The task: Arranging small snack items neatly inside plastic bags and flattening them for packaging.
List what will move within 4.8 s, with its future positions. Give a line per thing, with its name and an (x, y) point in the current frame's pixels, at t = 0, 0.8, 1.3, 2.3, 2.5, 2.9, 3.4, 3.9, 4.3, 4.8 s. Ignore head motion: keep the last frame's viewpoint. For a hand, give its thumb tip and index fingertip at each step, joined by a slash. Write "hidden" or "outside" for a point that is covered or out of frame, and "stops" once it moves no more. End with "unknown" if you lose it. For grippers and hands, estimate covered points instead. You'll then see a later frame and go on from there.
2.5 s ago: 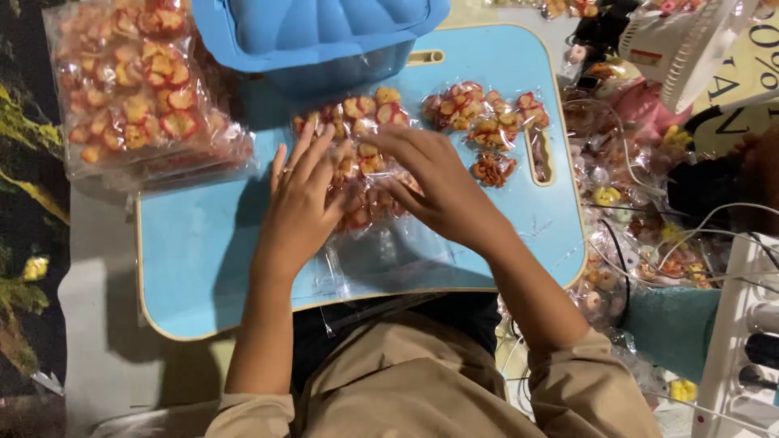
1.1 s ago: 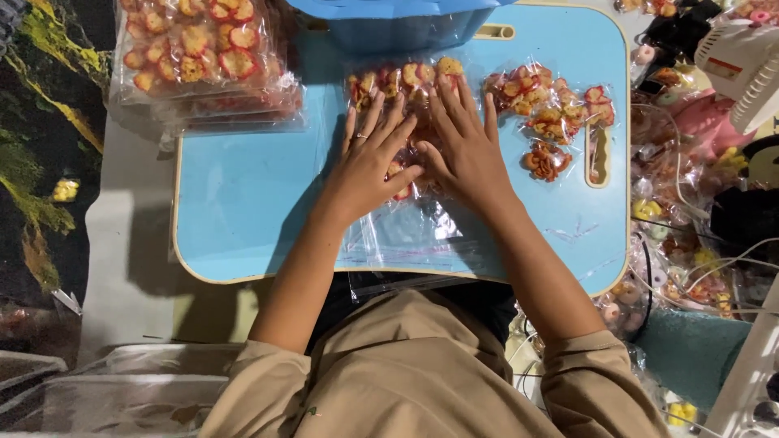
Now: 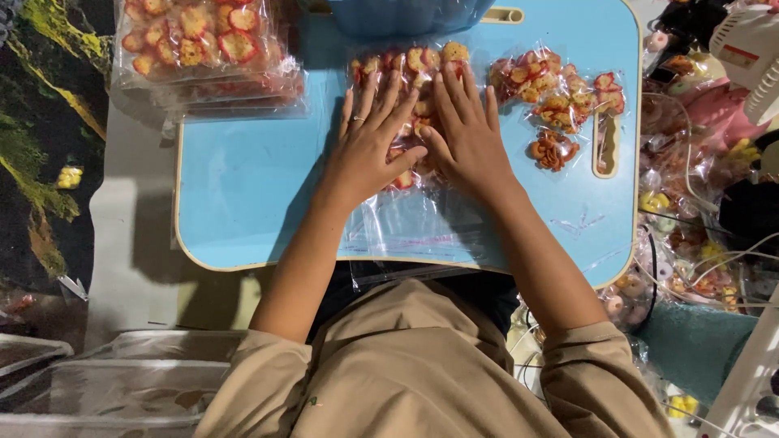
left hand: (425, 148)/(416, 86) (424, 148)/(416, 89) (424, 148)/(417, 90) (421, 148)/(417, 91) (425, 148)/(416, 89) (424, 147)/(417, 90) (424, 148)/(417, 89) (412, 138)/(415, 92) (380, 104)/(381, 75) (315, 172)/(312, 169)
right hand: (423, 128)/(434, 75) (421, 132)/(421, 83) (426, 128)/(429, 78) (424, 132)/(429, 80) (426, 132)/(435, 82) (420, 135)/(419, 88) (419, 136)/(419, 88) (425, 133)/(426, 86) (445, 117)/(444, 70) (573, 199)/(556, 164)

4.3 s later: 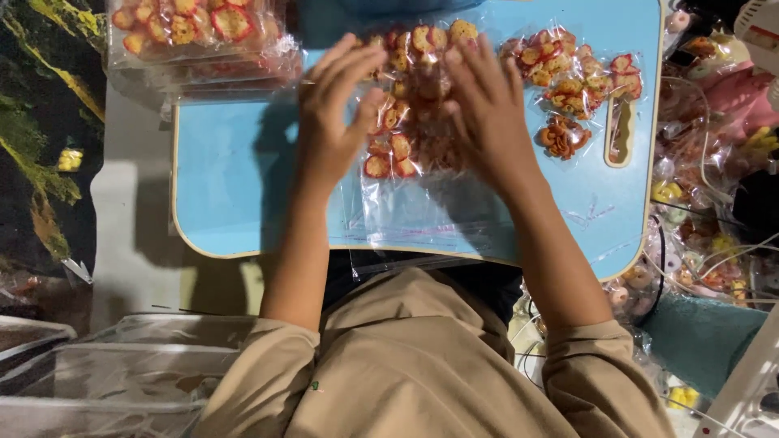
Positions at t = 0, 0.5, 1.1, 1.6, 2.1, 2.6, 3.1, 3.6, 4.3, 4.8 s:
left hand: (381, 87)/(382, 56) (311, 161)/(308, 157) (367, 223)/(357, 193) (362, 233)/(361, 188) (358, 226)/(361, 188) (364, 226)/(361, 192) (363, 227)/(359, 190) (364, 224)/(361, 187) (363, 229)/(362, 183) (359, 228)/(357, 179)
right hand: (450, 102)/(450, 51) (584, 193)/(567, 154) (388, 241)/(384, 231) (378, 234)/(375, 226) (374, 229)/(378, 228) (375, 230)/(379, 229) (378, 229)/(378, 229) (377, 232)/(378, 230) (376, 231)/(382, 236) (379, 235)/(384, 234)

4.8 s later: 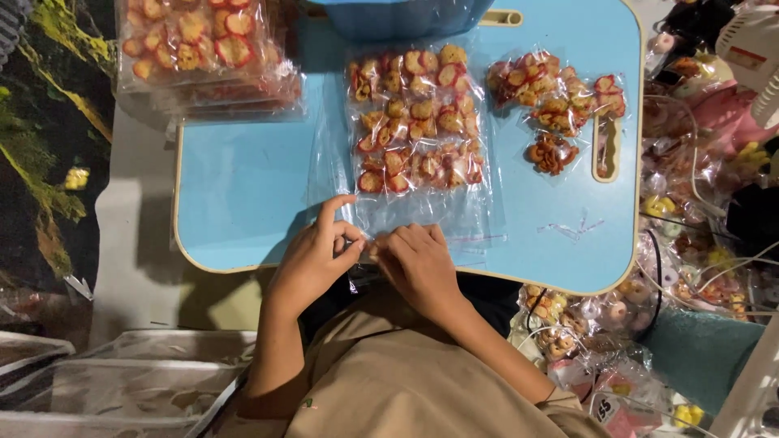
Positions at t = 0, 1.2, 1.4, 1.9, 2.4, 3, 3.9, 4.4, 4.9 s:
thin adhesive backing strip: (459, 240) (459, 240) (459, 240) (459, 240) (459, 240) (459, 242) (452, 242) (518, 240) (567, 244)
right hand: (377, 255)/(382, 253) (375, 251)/(384, 259) (375, 250)/(383, 255) (380, 248)/(378, 252) (376, 249)/(384, 259) (382, 254)/(391, 261) (492, 249)/(487, 247) (580, 244)/(579, 246) (651, 254)/(649, 253)

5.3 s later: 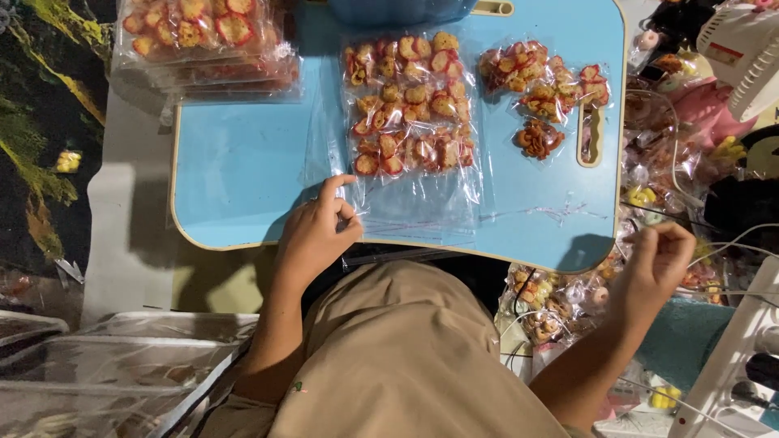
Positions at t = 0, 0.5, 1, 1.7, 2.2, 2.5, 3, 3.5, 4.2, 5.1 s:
thin adhesive backing strip: (548, 213) (531, 217) (572, 207) hidden hidden hidden hidden hidden hidden hidden
left hand: (352, 227)/(353, 181) (352, 224)/(352, 178) (351, 225)/(352, 178) (358, 227)/(355, 193) (351, 232)/(357, 209) (333, 212)/(337, 192) (342, 206)/(353, 200) (353, 205)/(352, 210) (358, 207)/(352, 214) (359, 203)/(353, 208)
right hand: (647, 234)/(651, 233) (562, 220)/(567, 215) (616, 221)/(625, 219) (688, 243)/(685, 227) (686, 279)/(680, 254) (655, 243)/(693, 218) (491, 196)/(487, 191) (481, 200)/(477, 197) (484, 191)/(478, 190) (486, 191)/(479, 189)

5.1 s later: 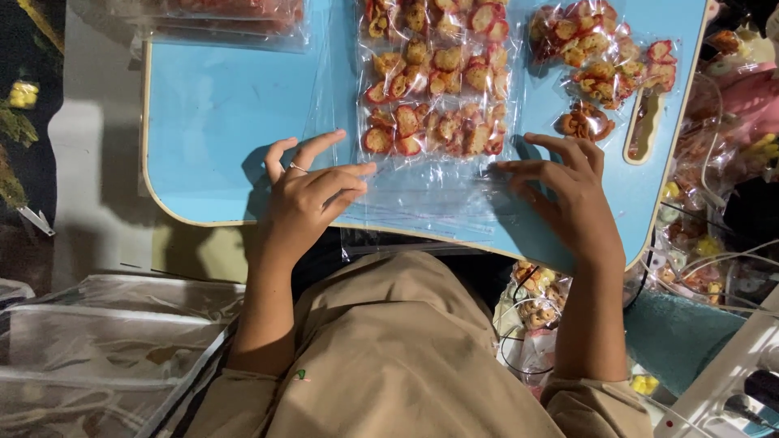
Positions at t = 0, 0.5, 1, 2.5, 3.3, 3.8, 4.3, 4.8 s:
left hand: (369, 188)/(361, 193) (364, 162)/(365, 156) (369, 144)/(362, 149) (364, 132)/(353, 147) (366, 135)/(356, 123) (429, 178)/(442, 128) (412, 164)/(409, 105) (413, 142)/(380, 74)
right hand: (515, 183)/(508, 181) (527, 160)/(524, 161) (523, 139)/(523, 148) (516, 142)/(511, 155) (522, 138)/(532, 133) (431, 178)/(445, 127) (452, 166)/(469, 112) (479, 151)/(509, 102)

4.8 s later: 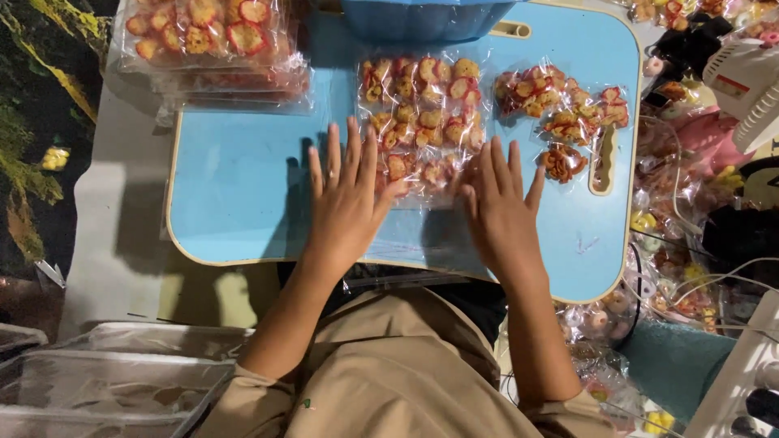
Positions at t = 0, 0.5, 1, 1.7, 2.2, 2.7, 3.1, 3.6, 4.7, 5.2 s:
clear plastic bag of red-edged snacks: (421, 125) (421, 125) (421, 125) (421, 125) (421, 125) (421, 130) (411, 135) (451, 125) (426, 108) (453, 87)
left hand: (403, 183)/(373, 129) (428, 127)/(424, 79) (430, 129)/(429, 81) (427, 129)/(430, 82) (351, 184)/(338, 147) (355, 197)/(339, 162) (369, 201)/(354, 157) (393, 188)/(341, 136) (392, 104)/(387, 58) (421, 84)/(422, 44)
right hand: (461, 188)/(482, 147) (432, 124)/(440, 78) (431, 128)/(441, 80) (431, 128)/(440, 81) (414, 215)/(401, 175) (391, 217)/(382, 178) (420, 191)/(400, 162) (512, 187)/(515, 182) (492, 162)/(502, 124) (524, 82)/(538, 39)

